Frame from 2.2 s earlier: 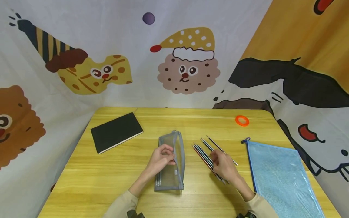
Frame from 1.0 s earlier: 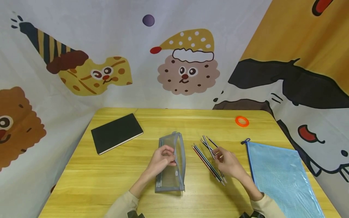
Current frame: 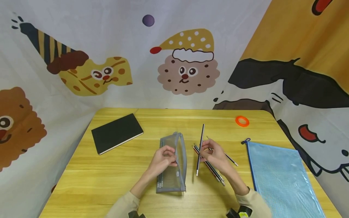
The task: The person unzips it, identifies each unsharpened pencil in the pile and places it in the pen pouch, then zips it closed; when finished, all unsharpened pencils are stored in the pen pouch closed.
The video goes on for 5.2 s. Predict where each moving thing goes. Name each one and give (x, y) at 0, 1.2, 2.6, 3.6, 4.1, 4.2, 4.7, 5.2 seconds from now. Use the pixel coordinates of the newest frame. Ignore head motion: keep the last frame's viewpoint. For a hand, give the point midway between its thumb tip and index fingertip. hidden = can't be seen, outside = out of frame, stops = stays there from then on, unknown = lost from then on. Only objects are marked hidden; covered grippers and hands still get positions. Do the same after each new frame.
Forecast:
black and white striped pencil: (200, 150) (183, 158) hidden hidden hidden hidden hidden hidden
right hand: (202, 150) (184, 159) (200, 152) (206, 158) (206, 159) (206, 160) (206, 158) (208, 152)

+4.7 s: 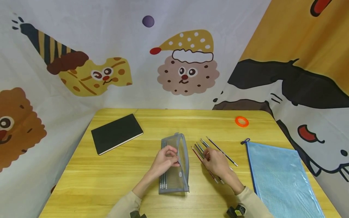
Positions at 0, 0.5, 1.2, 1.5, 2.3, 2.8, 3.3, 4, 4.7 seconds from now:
gray mesh pen pouch: (174, 165) (175, 165) (175, 165) (175, 165) (175, 166) (173, 167) (172, 160) (171, 158) (171, 156)
black and white striped pencil: (208, 163) (209, 159) (203, 152) (201, 147) (182, 160) hidden hidden hidden hidden
left hand: (179, 156) (179, 156) (180, 157) (180, 157) (180, 157) (179, 156) (174, 151) unknown
right hand: (206, 158) (208, 153) (206, 145) (205, 142) (186, 152) (180, 157) (184, 164) (184, 182) (183, 180)

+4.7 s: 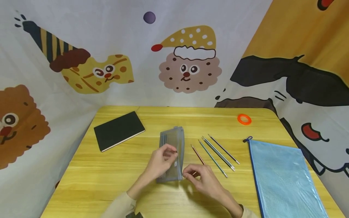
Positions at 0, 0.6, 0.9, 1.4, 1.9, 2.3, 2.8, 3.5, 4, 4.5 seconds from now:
gray mesh pen pouch: (172, 154) (171, 150) (172, 149) (174, 147) (175, 146) (178, 149) (171, 156) (170, 154) (167, 146) (163, 145)
left hand: (177, 155) (178, 175) (180, 173) (178, 168) (172, 167) (160, 167) (147, 164) (142, 159) (137, 146) (134, 142)
right hand: (184, 177) (182, 172) (182, 170) (182, 166) (180, 164) (188, 153) (194, 148) (205, 147) (202, 146) (195, 149)

